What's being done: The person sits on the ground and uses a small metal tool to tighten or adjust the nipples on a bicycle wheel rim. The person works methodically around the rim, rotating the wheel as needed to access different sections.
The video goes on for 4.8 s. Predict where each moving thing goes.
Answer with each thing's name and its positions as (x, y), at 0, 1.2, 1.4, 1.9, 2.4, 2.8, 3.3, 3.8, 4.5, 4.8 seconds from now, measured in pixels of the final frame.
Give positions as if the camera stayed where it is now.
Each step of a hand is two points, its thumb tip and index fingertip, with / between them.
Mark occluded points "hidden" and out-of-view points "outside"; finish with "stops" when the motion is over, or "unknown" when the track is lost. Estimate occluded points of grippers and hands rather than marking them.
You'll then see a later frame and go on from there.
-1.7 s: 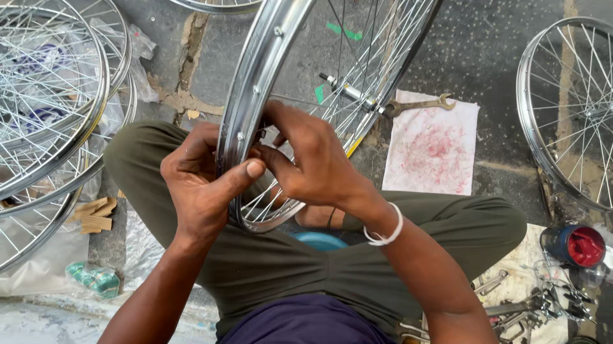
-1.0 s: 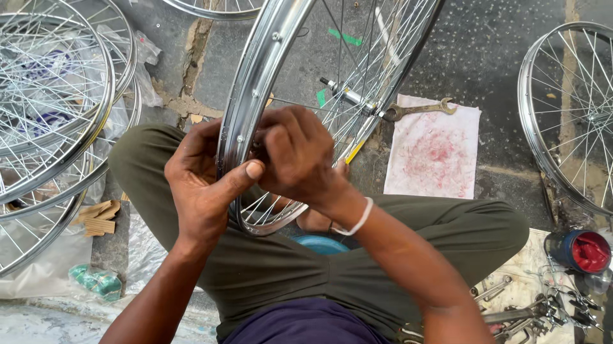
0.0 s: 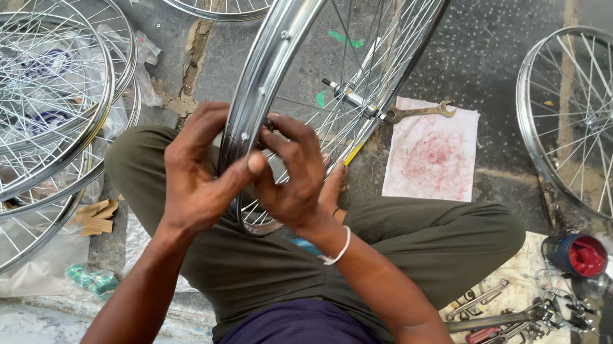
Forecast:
chrome spoked bicycle wheel: (354, 99) (349, 100) (349, 100) (353, 95) (340, 101) (340, 96) (349, 97) (348, 96) (346, 97) (351, 100)
small round metal spoke wrench: (265, 127) (257, 136) (258, 134) (259, 124) (247, 137) (250, 132) (262, 135) (260, 124) (266, 134) (264, 156)
left hand: (261, 161)/(248, 119) (252, 163)/(229, 114) (251, 163)/(232, 121) (253, 155)/(242, 128) (245, 151)/(235, 122) (245, 152)/(232, 120) (255, 157)/(239, 121) (251, 157)/(236, 130) (259, 165)/(232, 123) (265, 167)/(247, 141)
right hand: (246, 157)/(262, 136) (249, 146)/(249, 114) (257, 153)/(251, 112) (261, 148)/(265, 115) (245, 151)/(260, 132) (245, 137)/(256, 115) (245, 142)/(265, 129) (263, 144)/(269, 117) (255, 170)/(240, 144) (253, 151)/(264, 123)

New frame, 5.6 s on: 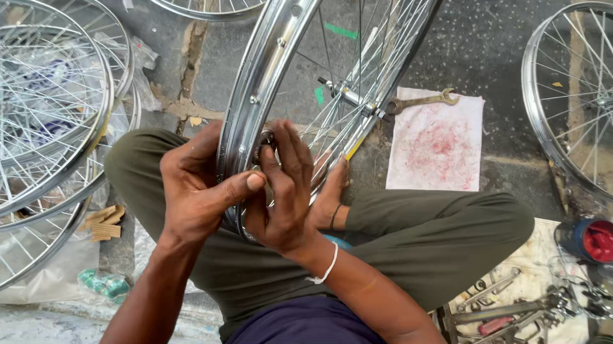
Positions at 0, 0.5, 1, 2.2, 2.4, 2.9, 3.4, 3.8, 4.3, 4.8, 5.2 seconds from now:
chrome spoked bicycle wheel: (351, 97) (351, 105) (353, 104) (353, 104) (354, 102) (343, 106) (350, 100) (351, 104) (357, 103) (368, 101) (367, 102)
small round metal spoke wrench: (265, 141) (263, 149) (279, 166) (264, 148) (265, 148) (259, 150) (263, 158) (279, 160) (280, 178) (273, 116) (258, 116)
left hand: (260, 178)/(253, 132) (256, 172)/(223, 138) (271, 188)/(251, 142) (256, 173)/(242, 141) (257, 173)/(242, 143) (252, 181)/(247, 136) (252, 178)/(224, 149) (266, 190)/(244, 142) (268, 170)/(246, 129) (264, 153)/(237, 113) (253, 147)/(234, 115)
right hand: (260, 180)/(272, 153) (253, 163)/(251, 134) (256, 176)/(280, 138) (260, 172)/(255, 137) (262, 165)/(261, 128) (258, 169)/(266, 142) (249, 155)/(256, 132) (266, 164)/(281, 134) (284, 181)/(288, 167) (275, 124)/(271, 96) (248, 130)/(254, 102)

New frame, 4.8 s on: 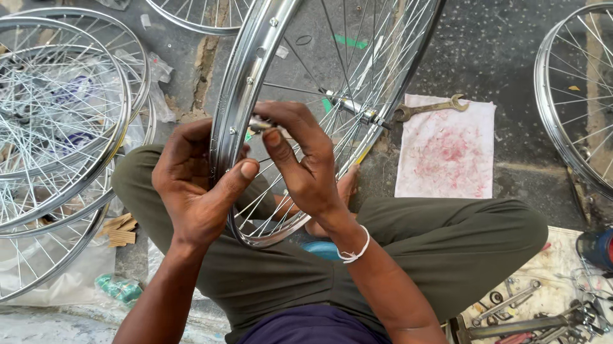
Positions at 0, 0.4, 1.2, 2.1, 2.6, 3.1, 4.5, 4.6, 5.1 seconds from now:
small round metal spoke wrench: (259, 124) (243, 125) (246, 131) (233, 121) (235, 128) (240, 114) (248, 122) stops
left hand: (249, 161)/(222, 123) (239, 156)/(221, 125) (240, 155)/(211, 117) (234, 157)/(226, 121) (231, 155)/(219, 114) (236, 155)/(229, 124) (243, 161)/(230, 124) (242, 151)/(227, 131) (245, 162)/(234, 115)
right hand: (260, 132)/(255, 105) (234, 139)/(239, 111) (233, 141)/(249, 111) (226, 142)/(237, 124) (241, 143)/(242, 112) (239, 148)/(243, 120) (246, 138)/(240, 91) (247, 136)/(240, 97) (245, 140)/(250, 111)

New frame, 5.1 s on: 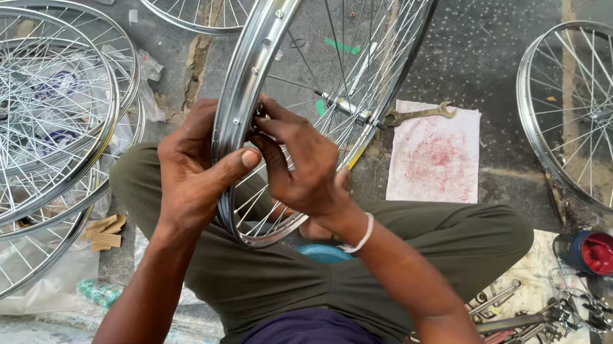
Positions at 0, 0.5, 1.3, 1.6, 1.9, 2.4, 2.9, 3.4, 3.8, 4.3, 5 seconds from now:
chrome spoked bicycle wheel: (347, 107) (345, 109) (346, 116) (334, 120) (336, 100) (350, 105) (352, 112) (354, 107) (340, 119) (335, 111) (337, 105)
small round metal spoke wrench: (258, 117) (250, 123) (252, 132) (262, 133) (254, 118) (262, 122) (256, 126) (258, 124) (281, 121) (249, 164) (241, 163)
left hand: (253, 155)/(244, 109) (250, 150)/(237, 119) (251, 151)/(238, 125) (259, 165)/(252, 123) (252, 151)/(222, 118) (249, 151)/(228, 122) (252, 155)/(235, 128) (255, 153)/(242, 126) (209, 149)/(231, 130) (218, 163)/(229, 163) (216, 162)/(228, 160)
right hand: (253, 134)/(260, 106) (243, 142)/(252, 123) (251, 139)/(262, 118) (260, 150)/(263, 119) (248, 130)/(244, 96) (269, 126)/(269, 93) (257, 151)/(249, 101) (251, 138)/(263, 112) (277, 142)/(286, 123) (247, 194)/(242, 150) (242, 160)/(244, 151)

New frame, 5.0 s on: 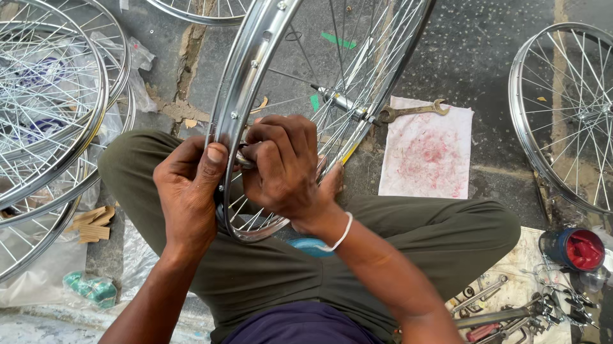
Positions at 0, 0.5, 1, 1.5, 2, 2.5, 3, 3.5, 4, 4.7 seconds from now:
chrome spoked bicycle wheel: (343, 101) (347, 95) (350, 106) (350, 108) (354, 106) (349, 112) (340, 118) (326, 121) (331, 119) (332, 115)
small round metal spoke wrench: (244, 156) (275, 164) (250, 142) (260, 149) (274, 154) (291, 169) (268, 150) (271, 155) (268, 159) (261, 146)
left hand: (218, 154)/(230, 153) (222, 170)/(232, 151) (250, 171)/(230, 144) (258, 178)/(245, 144) (263, 185)/(239, 136) (262, 214)/(244, 160) (260, 184)/(242, 135) (260, 185)/(249, 153) (259, 194)/(256, 146) (255, 187)/(252, 146)
right hand: (245, 153)/(248, 144) (270, 173)/(289, 153) (244, 161)/(247, 127) (264, 167)/(266, 138) (257, 152)/(277, 131) (286, 172)/(304, 153) (258, 167)/(265, 133) (279, 171)/(274, 142) (260, 176)/(265, 153) (249, 183)/(264, 154)

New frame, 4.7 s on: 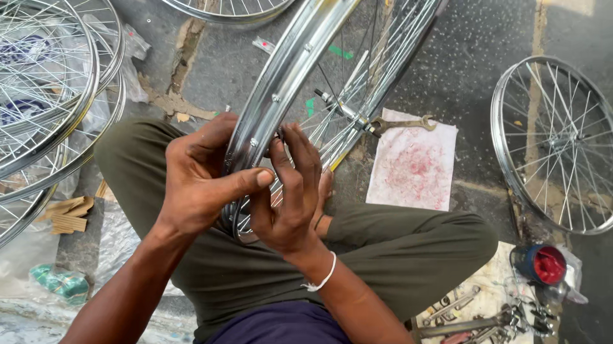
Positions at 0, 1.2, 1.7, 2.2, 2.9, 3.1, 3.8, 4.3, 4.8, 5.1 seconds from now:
chrome spoked bicycle wheel: (347, 112) (359, 111) (360, 105) (359, 110) (356, 111) (352, 121) (355, 112) (357, 112) (350, 108) (349, 110)
small round metal spoke wrench: (277, 138) (275, 126) (269, 122) (275, 129) (266, 123) (273, 136) (273, 127) (275, 127) (294, 148) (258, 157)
left hand: (269, 176)/(267, 137) (272, 164)/(261, 121) (265, 157)/(253, 118) (273, 165)/(263, 120) (266, 152)/(252, 135) (269, 155)/(255, 128) (269, 165)/(259, 119) (266, 159)/(251, 120) (235, 160)/(241, 148) (226, 157)/(233, 153)
right hand: (263, 172)/(280, 145) (267, 150)/(280, 120) (264, 146)/(275, 111) (272, 149)/(283, 121) (272, 144)/(272, 120) (258, 137)/(275, 118) (262, 152)/(270, 126) (259, 132)/(276, 114) (289, 156)/(305, 137) (270, 189)/(266, 147)

